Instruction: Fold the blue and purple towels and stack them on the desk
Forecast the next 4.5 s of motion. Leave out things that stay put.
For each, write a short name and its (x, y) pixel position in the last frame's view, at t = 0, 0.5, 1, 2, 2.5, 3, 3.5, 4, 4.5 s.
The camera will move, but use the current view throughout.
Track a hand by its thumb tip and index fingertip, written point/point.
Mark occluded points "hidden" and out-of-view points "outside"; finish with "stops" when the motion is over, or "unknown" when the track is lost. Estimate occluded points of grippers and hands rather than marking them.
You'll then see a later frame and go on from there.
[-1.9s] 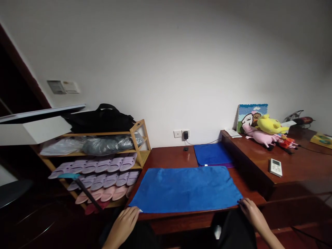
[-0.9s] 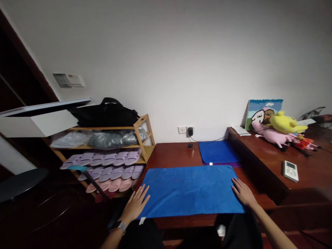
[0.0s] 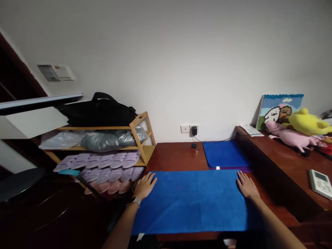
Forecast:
left hand: (156, 179)/(155, 173) (157, 179)/(155, 171) (157, 178)/(155, 170) (156, 180)/(154, 172) (156, 180)/(154, 172) (156, 179)/(154, 172) (156, 179)/(154, 172) (159, 191)/(160, 180) unknown
right hand: (237, 180)/(238, 172) (198, 177)/(198, 169) (209, 181)/(211, 173) (236, 178)/(239, 172) (188, 184)/(189, 175) (239, 177)/(241, 171) (233, 174)/(234, 168) (171, 197)/(174, 184) (229, 193)/(233, 183)

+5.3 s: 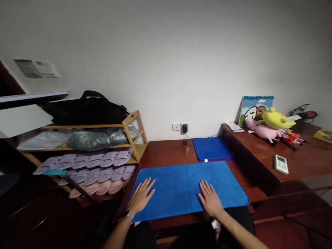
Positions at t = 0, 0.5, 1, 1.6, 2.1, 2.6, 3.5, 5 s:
light blue towel: (185, 190) (185, 190) (185, 190) (185, 190) (185, 190) (185, 190) (188, 186) (171, 191)
left hand: (153, 190)/(155, 179) (154, 190)/(155, 179) (154, 190)/(155, 180) (154, 191)/(155, 180) (153, 190)/(155, 180) (153, 190)/(155, 180) (223, 202)/(225, 197) (148, 202)/(148, 205)
right hand: (198, 195)/(198, 183) (237, 193)/(237, 183) (194, 189)/(195, 177) (219, 177)/(223, 170) (199, 172)/(201, 164) (213, 169)/(214, 163) (225, 167)/(224, 162) (166, 151)/(163, 152)

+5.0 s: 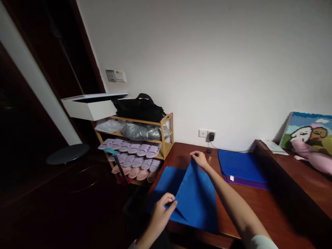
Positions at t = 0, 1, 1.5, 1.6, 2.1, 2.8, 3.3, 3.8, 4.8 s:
light blue towel: (196, 197) (181, 200) (181, 197) (180, 196) (206, 218) (205, 222) (202, 230) (204, 227) (215, 226)
left hand: (176, 200)/(174, 202) (147, 211)/(148, 212) (146, 200)/(147, 202) (147, 195)/(148, 196) (167, 192)/(167, 194) (166, 193)/(162, 195) (165, 192)/(162, 194) (167, 196)/(161, 198) (178, 197)/(180, 190)

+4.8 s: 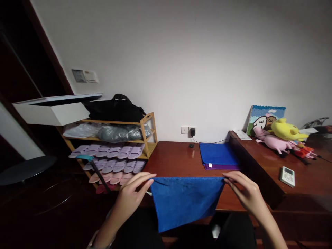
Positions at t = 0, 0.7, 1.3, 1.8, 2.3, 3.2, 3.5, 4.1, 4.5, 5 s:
light blue towel: (186, 200) (187, 199) (185, 195) (184, 204) (189, 195) (190, 202) (215, 190) (215, 191) (193, 183) (179, 186)
left hand: (152, 181)/(155, 176) (152, 180)/(154, 177) (149, 182)/(153, 182) (152, 181)/(154, 182) (156, 185)/(160, 184) (147, 187)/(155, 187) (169, 213)/(182, 217) (172, 197)/(182, 202) (162, 170)/(168, 173) (148, 193)/(148, 196)
right hand: (229, 183)/(223, 177) (229, 182)/(223, 183) (229, 183)/(220, 182) (228, 180)/(220, 180) (232, 178)/(225, 175) (233, 183)/(228, 174) (240, 175)/(238, 164) (246, 174)/(244, 162) (197, 148)/(194, 140) (189, 190)/(189, 183)

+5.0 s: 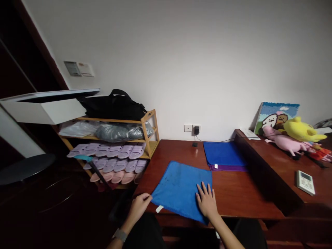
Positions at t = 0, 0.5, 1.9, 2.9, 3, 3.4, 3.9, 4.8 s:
left hand: (151, 197)/(152, 200) (151, 199)/(150, 203) (200, 174)/(199, 168) (173, 170)/(169, 163) (173, 169)/(169, 163) (173, 169)/(169, 162) (183, 165)/(181, 160) (175, 168)/(171, 162)
right hand: (195, 193)/(195, 185) (197, 186)/(198, 177) (200, 174)/(200, 167) (200, 172)/(202, 166) stops

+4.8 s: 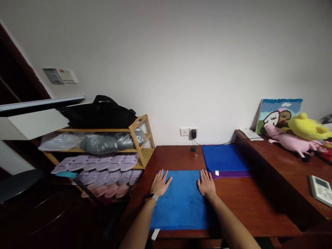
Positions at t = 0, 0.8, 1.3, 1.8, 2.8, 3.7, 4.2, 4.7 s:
left hand: (172, 178)/(167, 170) (172, 177)/(168, 169) (203, 186)/(201, 176) (168, 192)/(164, 181) (169, 190)/(163, 181) unknown
right hand: (198, 179)/(201, 171) (199, 184)/(202, 176) (200, 187)/(200, 176) (200, 184)/(203, 176) (202, 196)/(203, 185) (202, 195)/(204, 185) (203, 206)/(205, 193) (204, 209)/(203, 196)

